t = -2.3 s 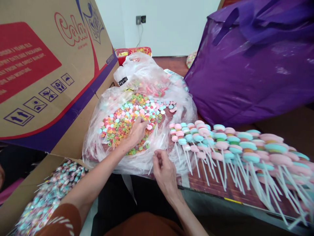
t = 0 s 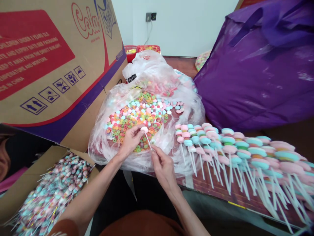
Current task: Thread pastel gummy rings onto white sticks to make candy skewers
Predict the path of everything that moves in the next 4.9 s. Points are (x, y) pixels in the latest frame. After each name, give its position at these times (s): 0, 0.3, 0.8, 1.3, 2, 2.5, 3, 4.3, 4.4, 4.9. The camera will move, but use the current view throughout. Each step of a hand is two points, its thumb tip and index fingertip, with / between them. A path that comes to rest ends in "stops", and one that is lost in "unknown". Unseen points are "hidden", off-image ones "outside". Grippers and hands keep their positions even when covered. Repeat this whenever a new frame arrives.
white skewer stick: (149, 144) (148, 146) (160, 141) (159, 143) (155, 142) (154, 141) (149, 143) (154, 142) stops
pale pink marshmallow disc: (144, 130) (143, 134) (158, 138) (157, 139) (153, 137) (152, 135) (147, 138) (153, 139) stops
yellow gummy ring: hidden hidden hidden hidden (148, 127) (150, 130) (146, 133) (152, 134) stops
left hand: (146, 130)/(147, 127) (142, 135)/(145, 131) (148, 128)/(153, 127) (149, 120)/(152, 123) (150, 129)/(150, 127) (149, 133)/(154, 129) (145, 129)/(145, 125) (149, 110)/(150, 111) (148, 111)/(149, 110) (147, 113)/(151, 111)
right hand: (153, 152)/(147, 146) (150, 151)/(144, 144) (161, 147)/(156, 142) (160, 149)/(156, 143) (156, 147)/(151, 142) (155, 144)/(150, 141) (152, 148)/(146, 143) (156, 145)/(152, 148) stops

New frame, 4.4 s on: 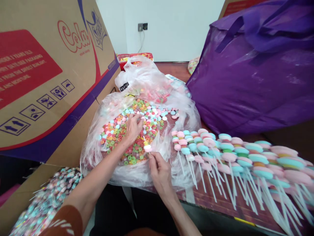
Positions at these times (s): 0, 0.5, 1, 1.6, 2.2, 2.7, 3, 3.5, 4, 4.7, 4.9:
white skewer stick: (149, 153) (148, 153) (148, 153) (147, 153) (146, 154) (144, 156) (143, 156) (143, 157) (143, 158) (150, 155) (149, 155)
pale pink marshmallow disc: (148, 148) (146, 148) (146, 149) (146, 149) (144, 149) (143, 151) (141, 152) (141, 153) (142, 155) (149, 150) (147, 150)
yellow gummy ring: (146, 144) (145, 143) (144, 144) (144, 144) (142, 144) (140, 146) (138, 147) (139, 148) (142, 153) (147, 146) (146, 147)
white marshmallow disc: hidden hidden hidden (136, 121) (134, 140) (133, 138) (133, 138) (135, 141) (140, 151) (146, 142) (144, 142)
left hand: (142, 119)/(143, 118) (141, 121)/(146, 119) (139, 120)/(143, 118) (137, 124)/(138, 123) (134, 141)/(132, 144) (133, 141)/(135, 137) (134, 142)/(134, 136) (134, 143)/(137, 138) (136, 151)/(144, 146) (134, 138)/(137, 138) (129, 136)/(130, 133)
right hand: (151, 156)/(147, 160) (150, 156)/(146, 160) (150, 157)/(146, 162) (149, 157)/(146, 162) (147, 157)/(144, 161) (146, 159)/(143, 162) (144, 160)/(141, 162) (145, 159)/(142, 164) (144, 159)/(142, 164) (150, 157)/(148, 160) (150, 157)/(147, 159)

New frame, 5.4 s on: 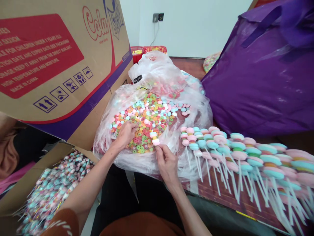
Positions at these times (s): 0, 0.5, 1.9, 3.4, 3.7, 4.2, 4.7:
pale pink marshmallow disc: (156, 142) (155, 142) (151, 143) (152, 143) (150, 144) (150, 145) (156, 142)
yellow gummy ring: (155, 138) (154, 139) (149, 140) (150, 139) (148, 140) (148, 142) (155, 139)
white marshmallow disc: (153, 134) (152, 135) (148, 136) (148, 135) (146, 136) (146, 139) (153, 137)
orange gummy ring: hidden hidden hidden (142, 129) (144, 131) (145, 134) (152, 133)
left hand: (135, 129)/(137, 133) (134, 131)/(138, 130) (136, 130)/(139, 130) (144, 127)/(141, 126) (145, 127)/(144, 127) (147, 132)/(143, 129) (152, 127)/(150, 127)
right hand: (158, 148)/(155, 150) (157, 148)/(154, 151) (154, 149)/(150, 151) (154, 150)/(150, 150) (153, 150)/(149, 152) (153, 151)/(149, 153) (159, 147)/(155, 152)

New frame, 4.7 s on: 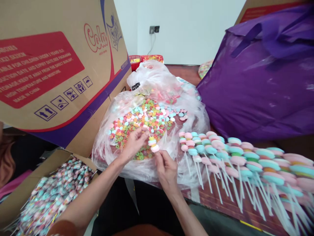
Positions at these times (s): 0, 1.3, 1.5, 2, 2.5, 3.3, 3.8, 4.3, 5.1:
white skewer stick: (156, 153) (156, 152) (156, 153) (155, 153) (154, 153) (149, 155) (149, 156) (150, 156) (158, 159)
pale pink marshmallow disc: (155, 148) (154, 148) (154, 149) (154, 148) (153, 149) (147, 151) (148, 152) (149, 152) (156, 154)
yellow gummy ring: (154, 145) (153, 144) (153, 145) (152, 145) (151, 145) (145, 147) (146, 149) (147, 149) (154, 151)
white marshmallow disc: (152, 142) (152, 141) (152, 141) (151, 141) (150, 142) (143, 144) (144, 145) (145, 146) (152, 148)
orange gummy ring: (151, 138) (150, 137) (150, 137) (149, 137) (149, 138) (141, 140) (143, 142) (144, 143) (151, 145)
pink marshmallow disc: hidden (134, 127) (135, 133) (136, 133) (139, 137) (139, 136) (141, 138) (143, 140) (149, 141)
left hand: (150, 132)/(149, 133) (136, 127)/(136, 130) (137, 135)/(137, 138) (136, 132)/(139, 131) (139, 138)/(142, 138) (141, 136)/(139, 134) (141, 139)/(143, 134) (143, 141)/(145, 136) (149, 143)/(148, 135)
right hand: (158, 153)/(154, 158) (157, 154)/(153, 158) (157, 154)/(153, 157) (156, 154)/(153, 158) (155, 154)/(152, 158) (150, 156)/(146, 158) (150, 157)/(147, 161) (151, 157)/(148, 161) (164, 161)/(156, 163)

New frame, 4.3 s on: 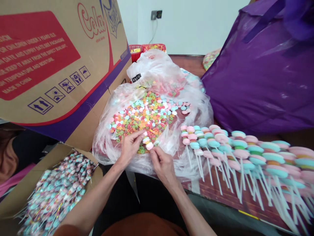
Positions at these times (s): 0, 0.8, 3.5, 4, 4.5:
white skewer stick: (151, 150) (159, 153) hidden hidden hidden
pale pink marshmallow disc: (150, 146) (157, 148) hidden hidden hidden
yellow gummy ring: (148, 143) (155, 145) hidden hidden hidden
white marshmallow disc: (146, 140) (153, 142) hidden hidden hidden
orange gummy ring: (145, 137) (152, 139) hidden hidden hidden
pink marshmallow disc: (144, 134) (151, 136) hidden hidden hidden
left hand: (144, 135)/(145, 131) (151, 137)/(148, 129) unknown
right hand: (152, 151)/(149, 155) (165, 155)/(157, 157) unknown

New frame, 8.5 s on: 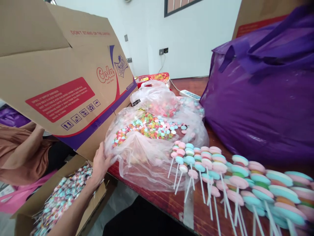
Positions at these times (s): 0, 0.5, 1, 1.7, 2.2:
translucent plastic bag of candies: (153, 146) (153, 129) (144, 129) (153, 130) (148, 132)
small colorful candy packet: hidden (107, 143) (107, 143) (117, 143) hidden
left hand: (112, 151)/(105, 142) (161, 131)/(169, 127) (128, 135)/(132, 129) (117, 143)/(114, 141) unknown

